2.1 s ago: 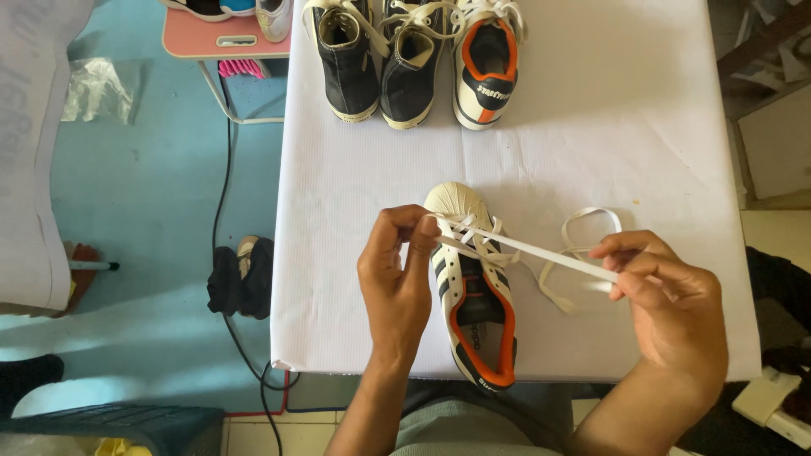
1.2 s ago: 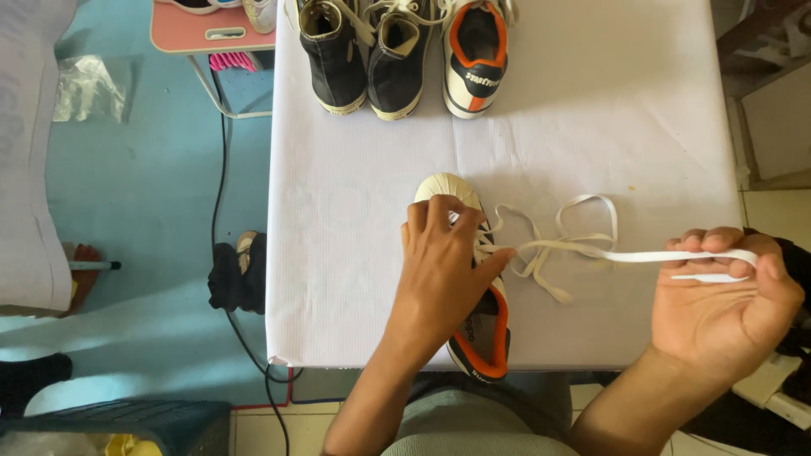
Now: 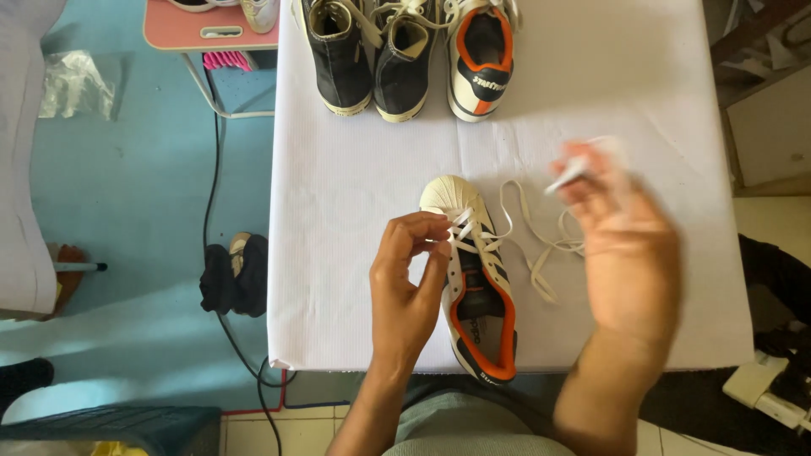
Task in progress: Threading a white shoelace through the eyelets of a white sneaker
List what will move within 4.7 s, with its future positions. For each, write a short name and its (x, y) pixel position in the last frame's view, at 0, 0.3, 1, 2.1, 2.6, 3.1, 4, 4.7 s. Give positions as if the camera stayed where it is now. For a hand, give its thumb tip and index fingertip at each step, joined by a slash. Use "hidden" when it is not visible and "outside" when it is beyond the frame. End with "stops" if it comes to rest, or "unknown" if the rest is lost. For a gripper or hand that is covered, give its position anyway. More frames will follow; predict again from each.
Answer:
flat white shoelace: (532, 228) (500, 218) (508, 228) (516, 225) (509, 226) (511, 226) (516, 224) (499, 228)
left hand: (442, 245)/(448, 230) (495, 253)/(473, 208) (477, 237)/(469, 247) (448, 281)/(438, 263) (437, 276)/(432, 261) (434, 277)/(435, 260) (445, 278)/(430, 251) (424, 266)/(430, 256)
right hand: (591, 235)/(585, 190) (508, 237)/(478, 216) (531, 209)/(529, 232) (468, 248)/(473, 251) (458, 254)/(466, 259) (460, 255)/(467, 260) (454, 259)/(458, 259) (471, 263)/(477, 217)

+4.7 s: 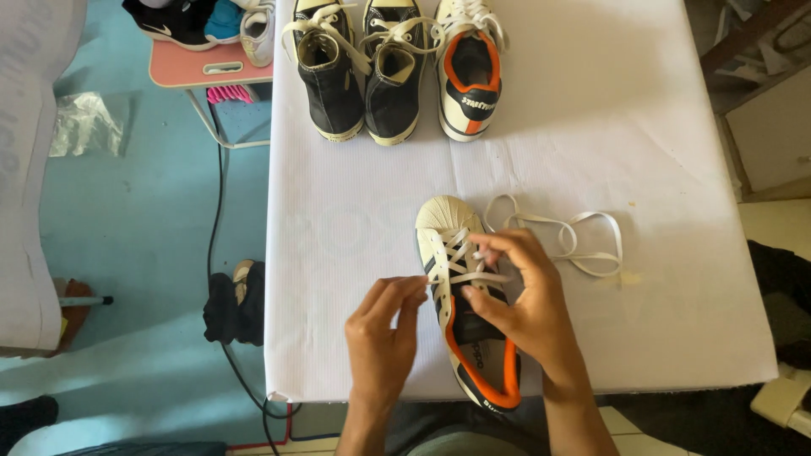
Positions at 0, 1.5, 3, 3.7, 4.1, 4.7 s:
flat white shoelace: (494, 248) (473, 268) (466, 268) (464, 263) (466, 258) (459, 260)
left hand: (419, 290)/(425, 279) (342, 319)/(343, 316) (433, 287)/(435, 286) (412, 307)/(402, 277) (429, 289)/(395, 239) (432, 288)/(435, 284)
right hand: (466, 286)/(470, 238) (492, 300)/(549, 224) (484, 302)/(533, 225) (488, 309)/(527, 229) (480, 306)/(505, 237) (484, 250)/(485, 243)

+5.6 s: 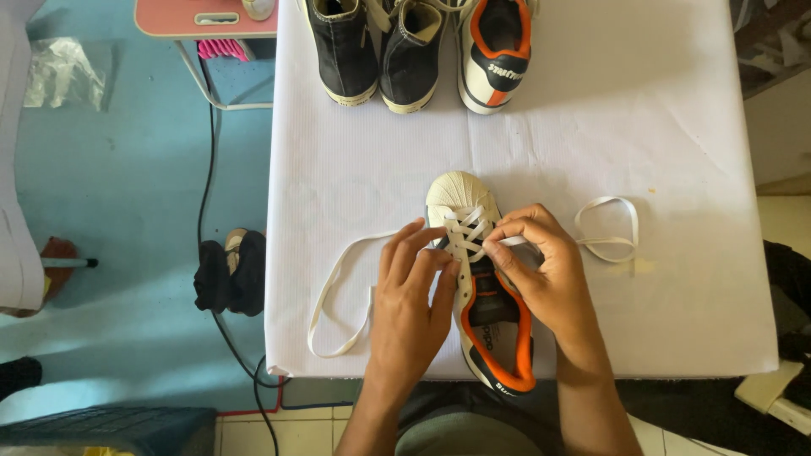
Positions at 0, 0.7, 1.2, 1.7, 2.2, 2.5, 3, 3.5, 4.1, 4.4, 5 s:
left hand: (452, 263)/(452, 262) (410, 266)/(416, 283) (448, 267)/(455, 259) (419, 281)/(431, 281) (450, 265)/(448, 258) (458, 260)/(449, 266) (444, 267)/(443, 276) (438, 270)/(440, 278) (444, 269)/(444, 279) (444, 268)/(444, 278) (461, 226)/(464, 227)
right hand: (490, 243)/(489, 243) (525, 226)/(502, 232) (494, 261)/(505, 211) (490, 280)/(510, 201) (495, 283)/(506, 204) (499, 274)/(507, 206) (510, 268)/(505, 208) (502, 270)/(503, 239) (522, 231)/(525, 256) (508, 250)/(518, 223) (486, 234)/(477, 220)

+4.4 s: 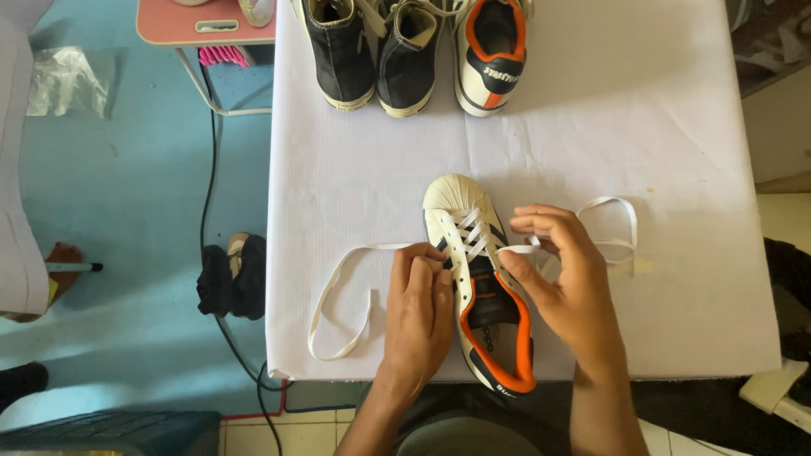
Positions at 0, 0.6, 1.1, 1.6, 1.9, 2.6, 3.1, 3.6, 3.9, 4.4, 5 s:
left hand: (441, 272)/(441, 282) (458, 230)/(461, 230) (455, 236)/(456, 231) (436, 237)/(438, 242) (438, 242)/(441, 243) (450, 251)/(458, 249) (438, 245)/(443, 246) (441, 243)/(453, 244) (429, 244)/(439, 248) (453, 267)/(441, 273) (412, 271)/(407, 275)
right hand: (505, 253)/(514, 225) (483, 237)/(474, 223) (486, 227)/(487, 228) (493, 227)/(494, 235) (498, 233)/(508, 226) (482, 242)/(477, 236) (506, 239)/(505, 241) (497, 237)/(496, 235) (507, 232)/(504, 234) (501, 252)/(507, 253) (535, 247)/(547, 262)

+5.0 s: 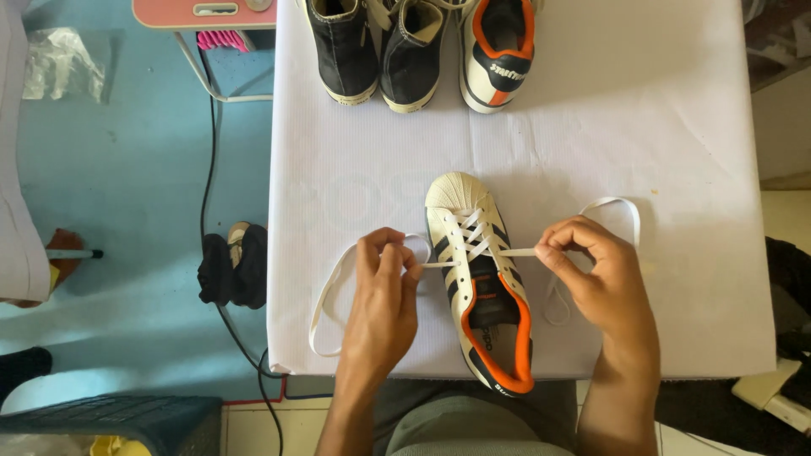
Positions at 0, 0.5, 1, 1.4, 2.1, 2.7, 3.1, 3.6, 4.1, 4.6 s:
left hand: (415, 270)/(410, 273) (432, 264)/(434, 270) (432, 266)/(436, 271) (435, 266)/(437, 268) (433, 271)/(436, 280) stops
right hand: (539, 248)/(550, 263) (530, 249)/(536, 271) (523, 254)/(520, 268) (521, 255)/(518, 264) (527, 262)/(524, 278) (526, 258)/(523, 274) (525, 262)/(520, 251) (505, 290)/(511, 254) (500, 298)/(506, 247) (498, 298)/(502, 248)

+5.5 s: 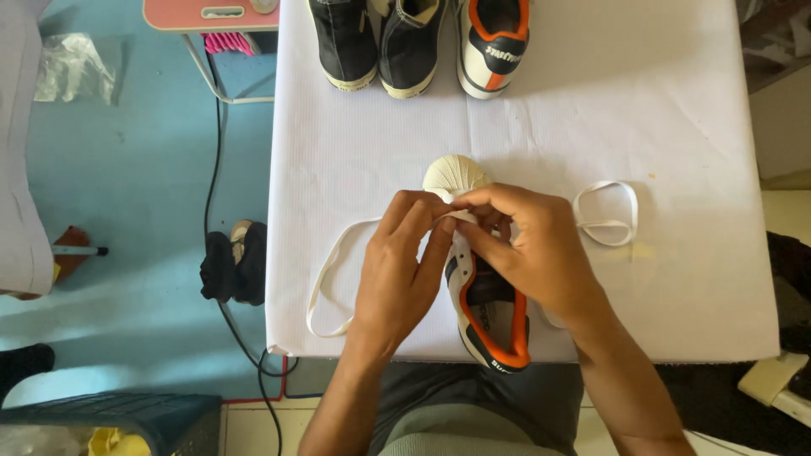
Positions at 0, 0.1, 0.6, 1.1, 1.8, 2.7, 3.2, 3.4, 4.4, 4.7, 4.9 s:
flat white shoelace: (461, 218) (466, 213) (474, 219) (463, 224) (473, 208) (439, 196) (483, 198) (477, 201) (437, 213) (449, 220) (455, 216)
left hand: (448, 217)/(453, 223) (441, 221)/(440, 233) (434, 227)/(431, 235) (457, 225)/(454, 232) (469, 210)/(466, 228) (439, 224)/(448, 231) (407, 229)/(412, 234) (439, 246)/(449, 221) (394, 233)/(403, 220) (439, 228)/(439, 220) (446, 222)/(446, 213)
right hand: (459, 225)/(454, 206) (483, 210)/(478, 198) (499, 210)/(494, 198) (465, 229)/(458, 222) (469, 231)/(461, 207) (453, 229)/(429, 186) (530, 172)/(529, 160) (494, 199)/(482, 188) (460, 225)/(446, 208) (449, 240)/(452, 236) (455, 235)/(460, 235)

